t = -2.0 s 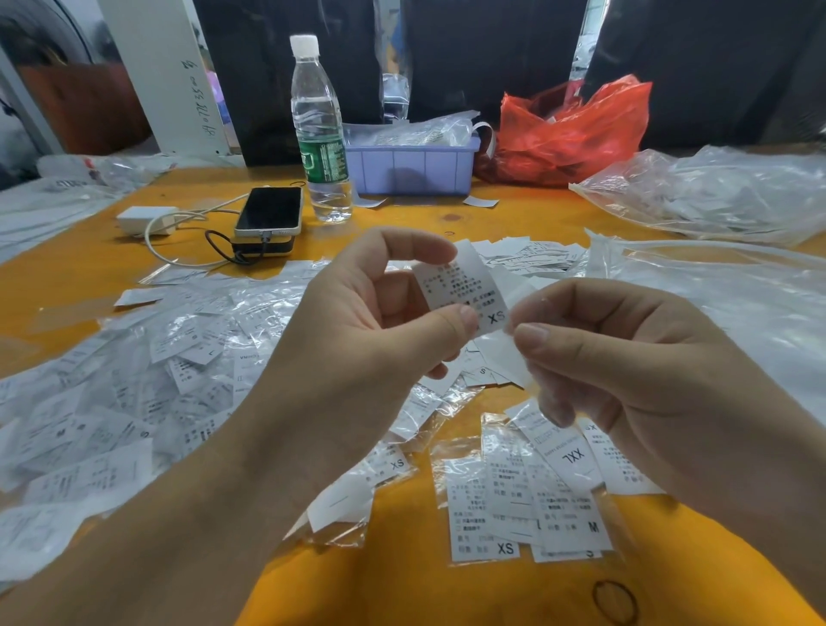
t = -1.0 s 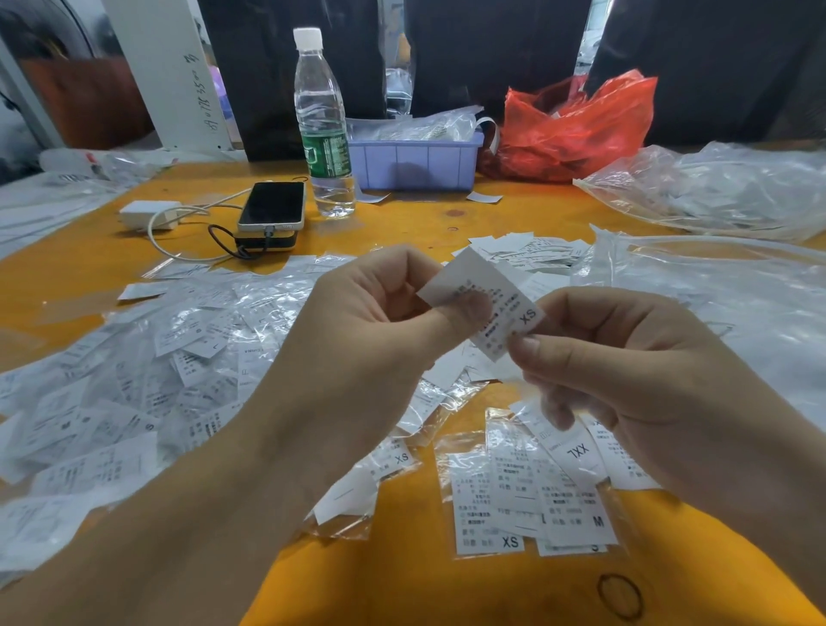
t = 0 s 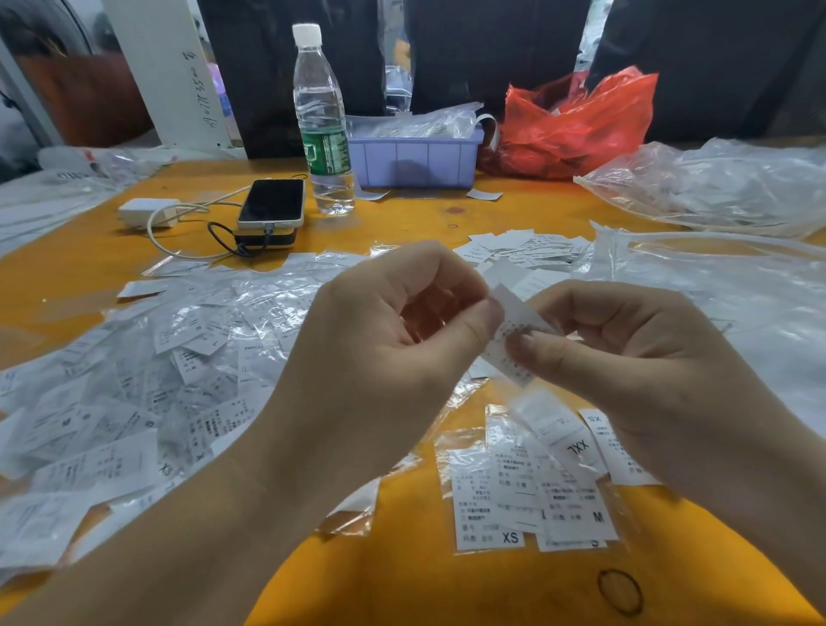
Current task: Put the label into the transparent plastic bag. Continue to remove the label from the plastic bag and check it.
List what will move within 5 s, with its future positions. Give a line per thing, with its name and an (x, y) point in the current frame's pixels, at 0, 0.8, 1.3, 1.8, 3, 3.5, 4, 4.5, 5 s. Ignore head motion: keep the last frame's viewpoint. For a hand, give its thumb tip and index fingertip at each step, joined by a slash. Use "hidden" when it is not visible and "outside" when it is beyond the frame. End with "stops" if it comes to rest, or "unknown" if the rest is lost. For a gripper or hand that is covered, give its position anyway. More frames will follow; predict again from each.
white XS size label: (514, 333) (513, 345) (514, 350) hidden hidden hidden hidden hidden hidden
white L size label: hidden hidden hidden hidden (478, 339) (459, 336) (507, 353) (643, 381) (594, 378)
left hand: (512, 311)/(506, 316) (504, 309)/(510, 293) (491, 312)/(502, 298) (399, 302)/(395, 272) (468, 325)/(481, 333) (466, 314)/(477, 322) (532, 323)/(530, 339) (674, 364)/(671, 380) (621, 366)/(621, 377)
right hand: (511, 339)/(497, 348) (501, 338)/(493, 343) (523, 330)/(498, 319) (548, 322)/(536, 318) (506, 349)/(504, 359) (523, 372)/(493, 360) (691, 354)/(650, 322) (715, 378)/(686, 347) (721, 354)/(695, 340)

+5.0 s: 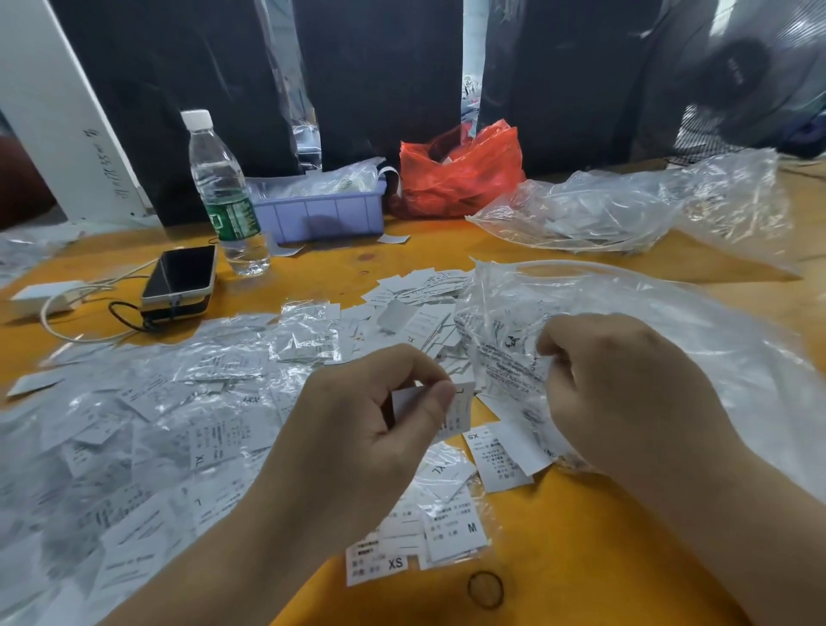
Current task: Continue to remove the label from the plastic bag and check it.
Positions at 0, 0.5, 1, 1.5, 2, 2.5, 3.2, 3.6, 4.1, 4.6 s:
white L size label: (434, 408) (333, 362) (311, 381) (330, 379) (323, 386) (349, 405) (325, 383) (330, 360) (351, 390) (332, 384)
small transparent plastic bag: (539, 346) (393, 362) (378, 378) (365, 350) (350, 323) (342, 321) (369, 333) (381, 294) (383, 297) (381, 307)
left hand: (452, 394)/(455, 403) (365, 344)/(386, 336) (347, 365)/(369, 330) (334, 345)/(340, 360) (326, 344)/(333, 356) (352, 366)/(369, 390) (331, 345)/(338, 364) (327, 349)/(335, 324) (356, 371)/(349, 321) (335, 365)/(337, 312)
right hand: (560, 364)/(542, 355) (387, 322)/(384, 357) (351, 338)/(340, 342) (353, 324)/(346, 370) (356, 354)/(346, 381) (334, 347)/(324, 370) (331, 385)/(348, 389) (364, 338)/(370, 362) (364, 334)/(379, 366) (365, 351)/(383, 378)

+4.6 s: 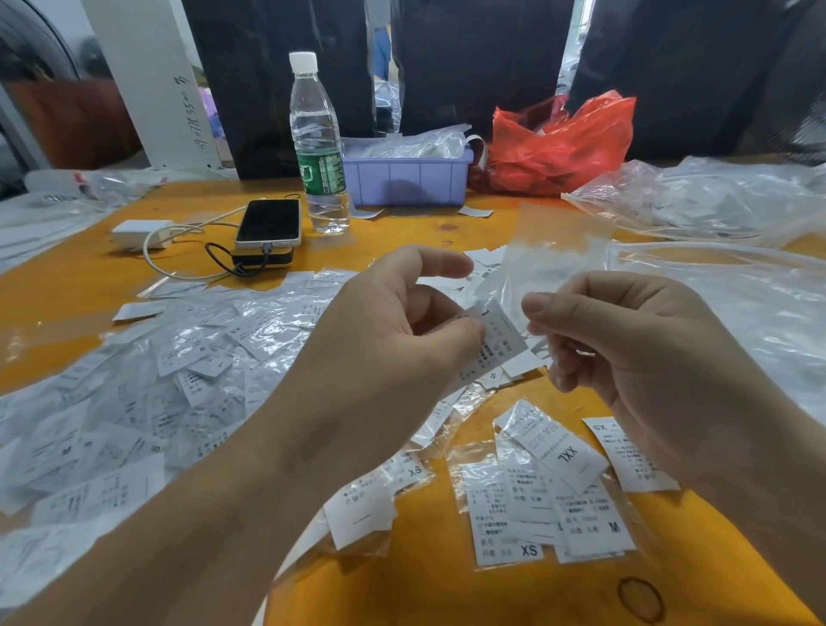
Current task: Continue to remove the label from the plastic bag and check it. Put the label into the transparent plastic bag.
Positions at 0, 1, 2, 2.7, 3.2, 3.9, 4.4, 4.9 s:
white L size label: (483, 345) (476, 344) (493, 296) (532, 300) (536, 310) (387, 368) hidden hidden
small transparent plastic bag: (552, 265) (540, 269) (553, 261) (548, 284) (542, 303) (394, 369) hidden hidden
left hand: (495, 323)/(494, 265) (485, 317)/(481, 264) (459, 297)/(470, 311) (467, 317)/(483, 314) (481, 315)/(482, 305) (369, 355)/(379, 344) (486, 397)/(483, 375) (463, 354)/(466, 301)
right hand: (526, 312)/(538, 346) (515, 321)/(523, 352) (528, 309)/(515, 329) (515, 324)/(495, 321) (506, 344)/(490, 332) (513, 326)/(510, 334) (494, 372)/(511, 356) (505, 324)/(499, 350)

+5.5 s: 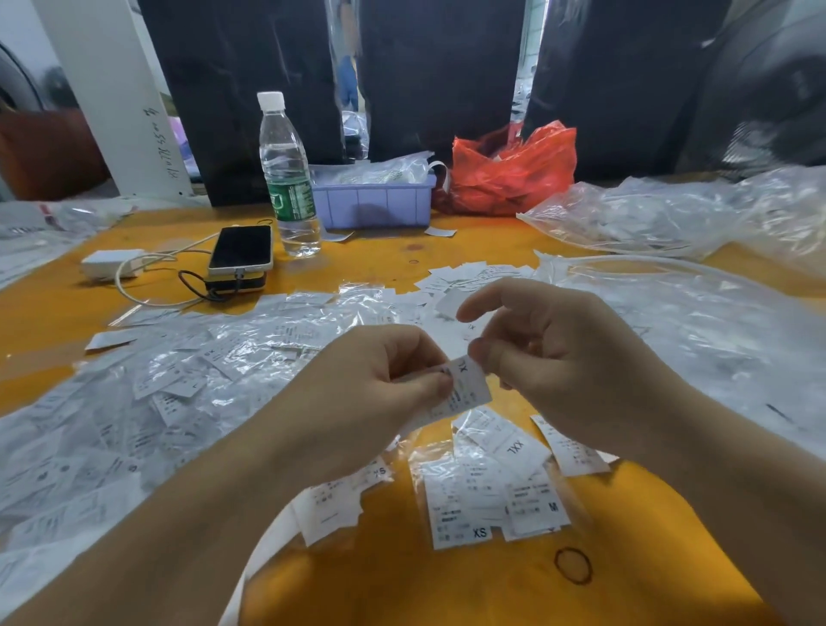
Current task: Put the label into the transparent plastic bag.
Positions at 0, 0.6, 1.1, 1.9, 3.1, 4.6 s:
white XL size label: (447, 392) (583, 412) (617, 388) (380, 357) (374, 324) (397, 338)
small transparent plastic bag: hidden hidden (661, 357) (440, 321) (475, 312) (485, 307)
left hand: (458, 374)/(461, 382) (611, 412)/(609, 415) (649, 387)/(646, 390) (372, 316)/(418, 337) (399, 343)/(407, 308) (392, 319)/(410, 334)
right hand: (474, 335)/(456, 329) (688, 396)/(674, 383) (677, 359)/(670, 380) (445, 303)/(433, 338) (475, 330)/(486, 306) (462, 330)/(451, 291)

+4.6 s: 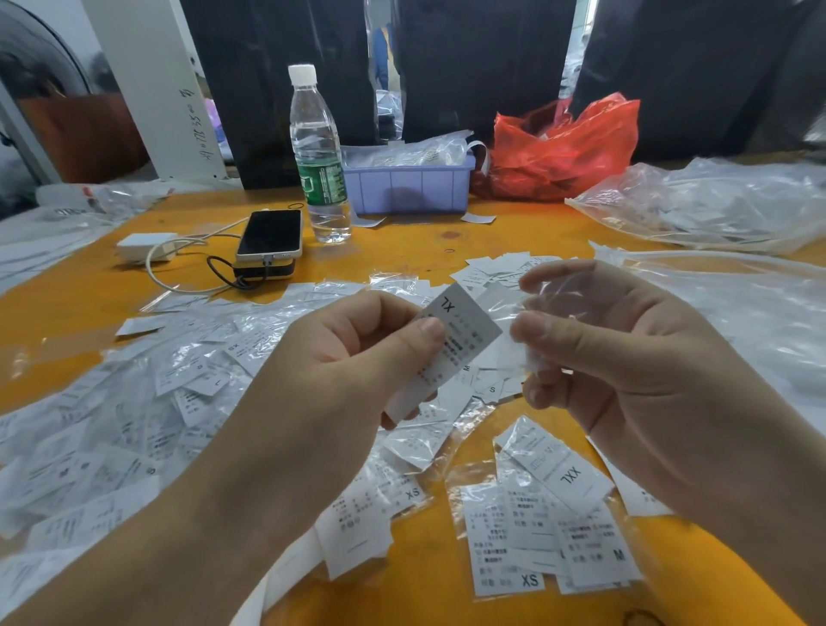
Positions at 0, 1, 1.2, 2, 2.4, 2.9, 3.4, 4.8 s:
white XL size label: (441, 348) (462, 389) (458, 397) (439, 391) (442, 396) (421, 382) (436, 385) (433, 373)
small transparent plastic bag: (552, 316) (547, 333) (551, 330) (534, 352) (528, 361) (493, 325) (504, 321) (531, 300)
left hand: (437, 326)/(456, 344) (469, 369)/(487, 382) (466, 376)/(480, 392) (461, 349)/(477, 374) (464, 351)/(483, 371) (435, 333)/(461, 342) (458, 339)/(475, 347) (455, 338)/(463, 321)
right hand: (524, 344)/(507, 293) (507, 358)/(499, 303) (497, 363)/(498, 306) (483, 375)/(478, 313) (475, 395)/(468, 324) (483, 348)/(475, 332) (477, 388)/(476, 381) (513, 364)/(505, 348)

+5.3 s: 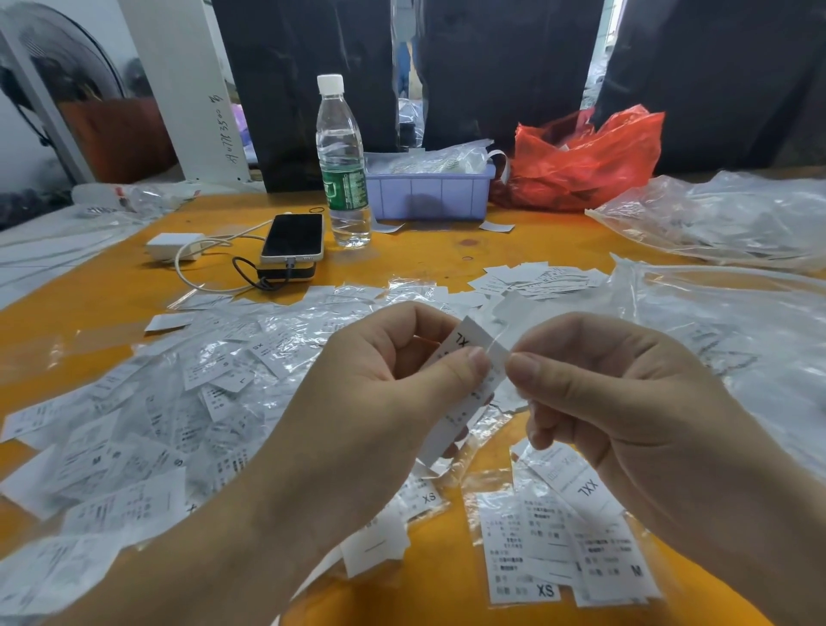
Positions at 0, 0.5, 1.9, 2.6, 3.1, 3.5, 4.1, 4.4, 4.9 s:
white XL size label: (458, 388) (462, 386) (468, 401) (481, 414) (479, 419) (472, 416) (485, 357) (511, 368) (500, 364)
small transparent plastic bag: (549, 323) (550, 320) (542, 331) (533, 345) (535, 348) (528, 358) (550, 353) (545, 363) (534, 361)
left hand: (493, 361)/(495, 347) (491, 365)/(495, 345) (502, 370)/(507, 351) (521, 362)/(515, 379) (500, 376)/(505, 365) (497, 371)/(502, 367) (472, 356)/(488, 348) (494, 373)/(499, 363) (489, 361)/(495, 351)
right hand: (522, 396)/(508, 385) (511, 400)/(517, 377) (526, 381)/(520, 378) (512, 378)/(512, 374) (513, 380)/(506, 377) (503, 394)/(490, 387) (504, 381)/(511, 381) (487, 403)/(497, 396) (524, 366)/(525, 391)

